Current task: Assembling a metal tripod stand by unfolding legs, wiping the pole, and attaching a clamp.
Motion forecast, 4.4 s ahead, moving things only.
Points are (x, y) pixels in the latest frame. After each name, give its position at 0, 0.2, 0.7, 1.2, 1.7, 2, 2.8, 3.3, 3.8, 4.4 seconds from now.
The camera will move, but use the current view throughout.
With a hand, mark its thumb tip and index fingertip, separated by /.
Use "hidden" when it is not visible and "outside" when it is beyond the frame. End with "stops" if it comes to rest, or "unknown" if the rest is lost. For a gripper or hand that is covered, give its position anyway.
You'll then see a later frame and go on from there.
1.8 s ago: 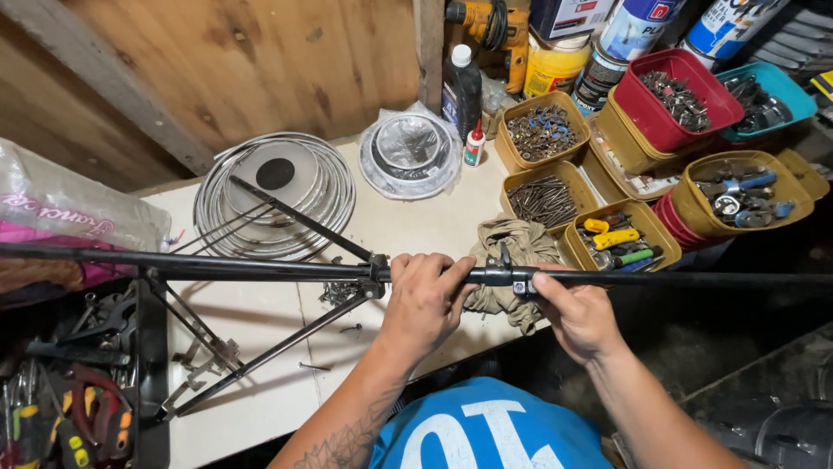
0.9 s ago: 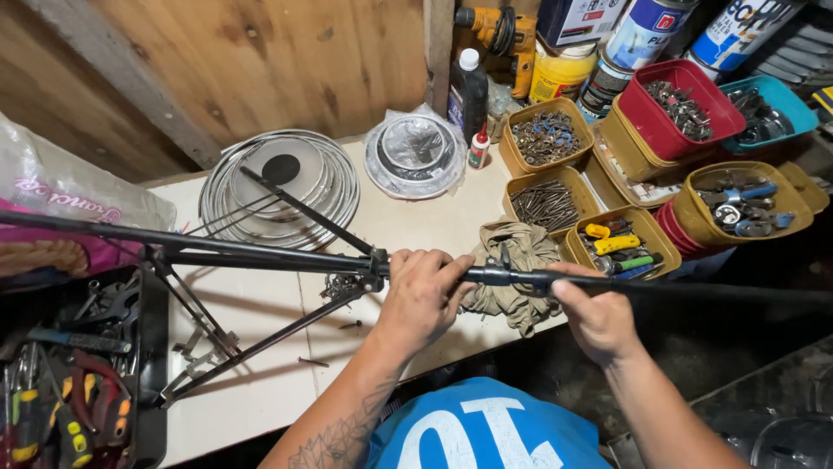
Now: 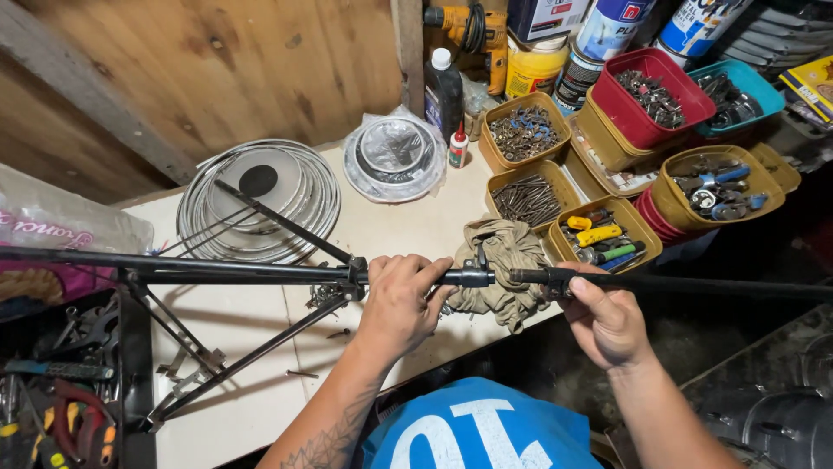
black pole with clamp: (670, 285) (669, 285) (664, 289) (663, 288) (663, 288) (660, 285) (654, 281) (656, 284) (659, 285) (678, 295)
right hand: (572, 282)/(563, 263) (569, 284)/(562, 265) (554, 284)/(553, 264) (555, 283)/(553, 265) (554, 283)/(552, 266) (547, 283)/(547, 264) (535, 280)/(534, 263) (540, 284)/(538, 265) (552, 283)/(548, 266) (584, 290)/(580, 274)

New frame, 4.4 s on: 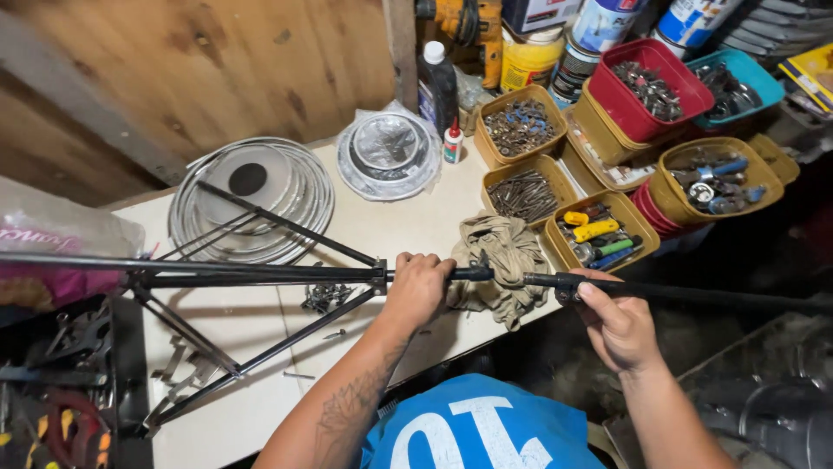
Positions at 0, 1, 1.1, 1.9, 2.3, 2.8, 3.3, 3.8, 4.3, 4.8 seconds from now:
black pole with clamp: (677, 293) (666, 295) (665, 294) (647, 283) stops
left hand: (444, 274)/(452, 266) (440, 287)/(448, 265) (439, 290)/(446, 265) (440, 291)/(446, 268) (441, 293)/(447, 269) (441, 296)/(448, 273) stops
right hand: (582, 289)/(578, 272) (571, 288)/(571, 274) (569, 289)/(569, 273) (546, 279)/(548, 263) (545, 280)/(545, 266) (537, 285)/(532, 272) (540, 286)/(537, 273) (516, 289)/(513, 274) stops

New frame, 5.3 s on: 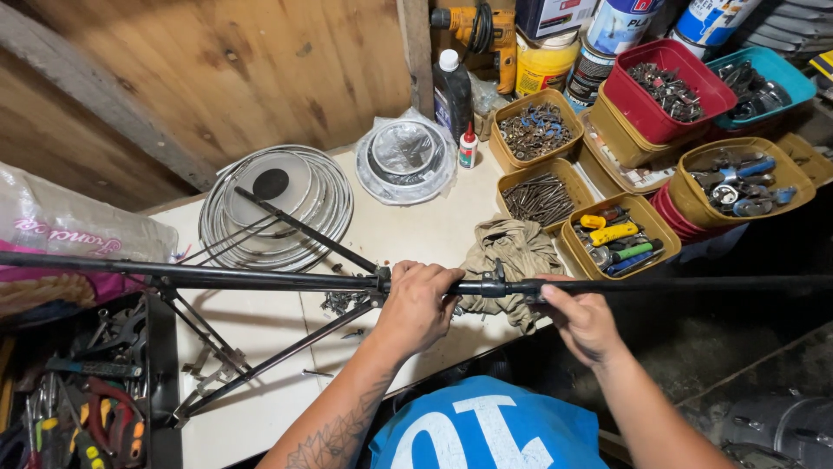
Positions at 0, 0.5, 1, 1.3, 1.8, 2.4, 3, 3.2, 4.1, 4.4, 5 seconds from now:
black metal tripod base: (289, 280) (295, 278) (310, 280) stops
black pole with clamp: (666, 284) (700, 298) (720, 314) (668, 322) (630, 348) (646, 320) (545, 318) (550, 319) (566, 351) (566, 363) (562, 357)
left hand: (454, 300)/(462, 276) (455, 284)/(464, 273) (481, 286)/(477, 272) (553, 329)/(539, 294) (539, 309)/(532, 295) (529, 298)/(530, 288) (515, 288)/(507, 269) (523, 313)/(505, 273) (567, 408)/(538, 335) (572, 401)/(555, 350) (560, 380)/(545, 339)
right hand: (546, 292)/(539, 279) (606, 292)/(593, 279) (607, 308)/(593, 292) (571, 312)/(560, 290) (575, 303)/(545, 274) (602, 287)/(558, 296) (544, 330)/(534, 310) (559, 326)/(569, 359) (582, 359)/(573, 369) (572, 377)/(556, 353) (573, 369)/(558, 352)

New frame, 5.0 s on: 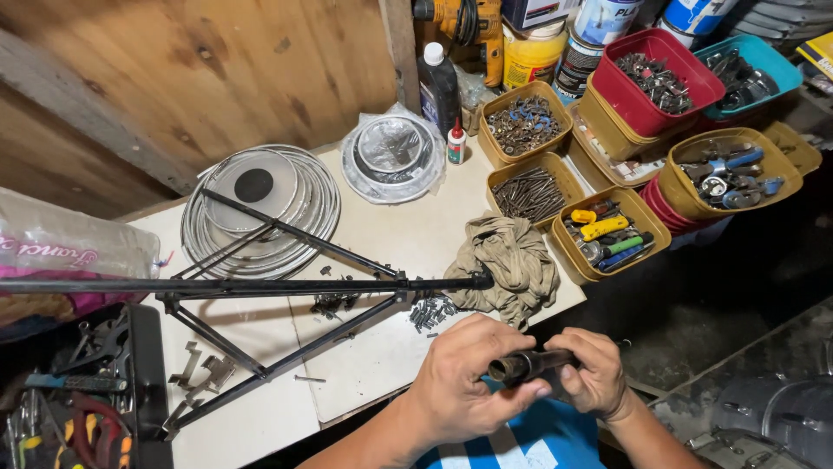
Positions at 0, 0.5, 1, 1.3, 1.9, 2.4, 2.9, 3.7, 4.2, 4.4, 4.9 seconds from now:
black pole with clamp: (552, 360) (542, 342) (525, 333) (524, 333) (524, 332) (539, 350) (544, 349) (553, 348) (554, 346) (545, 349) (553, 346)
left hand: (548, 388)/(533, 345) (516, 336)/(510, 316) (499, 318)/(489, 299) (499, 318)/(488, 298) (499, 318)/(489, 297) (504, 332)/(499, 319) (501, 336)/(495, 314) (518, 347)/(506, 322) stops
right hand: (563, 369)/(549, 351) (549, 353)/(536, 340) (533, 345)/(530, 361) (530, 345)/(528, 361) (532, 344)/(528, 359) (542, 357)/(552, 370) (560, 359)/(558, 366) (567, 357)/(568, 347) (568, 356)/(571, 343) (564, 358)/(568, 363) (569, 353)/(570, 347)

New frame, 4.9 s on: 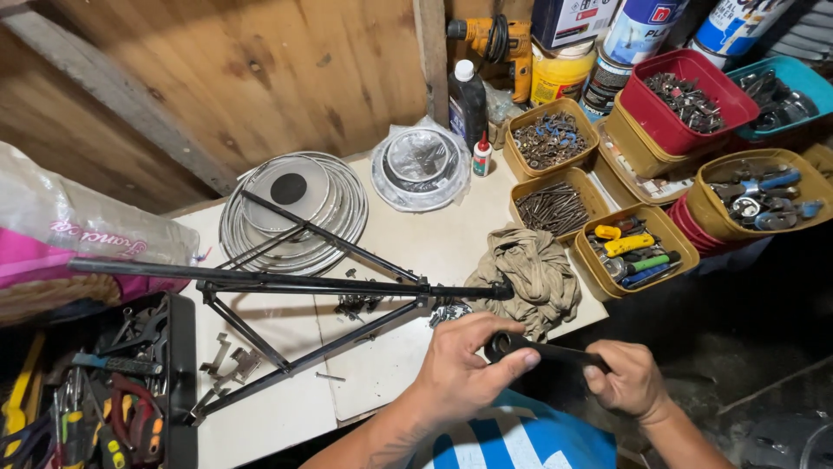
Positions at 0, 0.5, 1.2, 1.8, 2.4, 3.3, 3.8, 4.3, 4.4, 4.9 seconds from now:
black pole with clamp: (573, 357) (568, 357) (577, 377) (584, 380) (601, 385) (580, 355) (576, 331) (583, 316) (592, 311) (660, 310)
left hand: (534, 353)/(524, 328) (537, 386)/(522, 307) (567, 412)/(566, 353) (577, 421)/(575, 357) (582, 458)/(590, 392) (541, 371)/(535, 321) (505, 343)/(491, 288) (472, 345)/(459, 314) (499, 344)/(486, 304) (550, 284)/(553, 278)
right hand: (589, 368)/(590, 362) (584, 370)/(591, 389) (601, 380)/(583, 382) (598, 378)/(578, 377) (617, 387)/(585, 350) (594, 373)/(575, 373) (597, 356)/(596, 350) (598, 335)/(593, 323) (605, 330)/(601, 315) (681, 335)/(677, 315)

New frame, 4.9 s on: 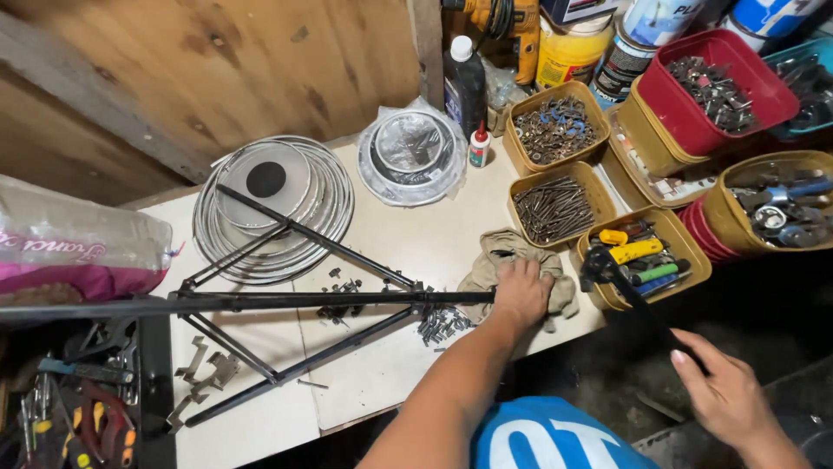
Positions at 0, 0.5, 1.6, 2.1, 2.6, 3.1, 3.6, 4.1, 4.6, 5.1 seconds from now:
black pole with clamp: (657, 327) (668, 309) (611, 334) (606, 333) (559, 324) (558, 322) (597, 294) (588, 320) (620, 314) (617, 328)
beige rag: (523, 275) (523, 266) (536, 294) (516, 301) (529, 303) (531, 305) (545, 318) (529, 340) (530, 292) (517, 281)
left hand: (543, 289)/(547, 281) (543, 282)/(535, 284) (504, 267)/(498, 251) (449, 252)/(461, 253) (490, 263)/(488, 272) (512, 282)/(494, 275) (544, 304)/(523, 277) (498, 307)/(483, 266) (509, 262)/(503, 259) (518, 281)/(514, 251)
right hand: (678, 357)/(675, 333) (695, 339)/(688, 318) (601, 338)/(598, 315) (595, 339)/(591, 311) (551, 337)/(552, 306) (552, 331)/(557, 302) (602, 311)/(603, 290) (596, 338)/(592, 314) (630, 338)/(628, 313) (627, 347)/(621, 326)

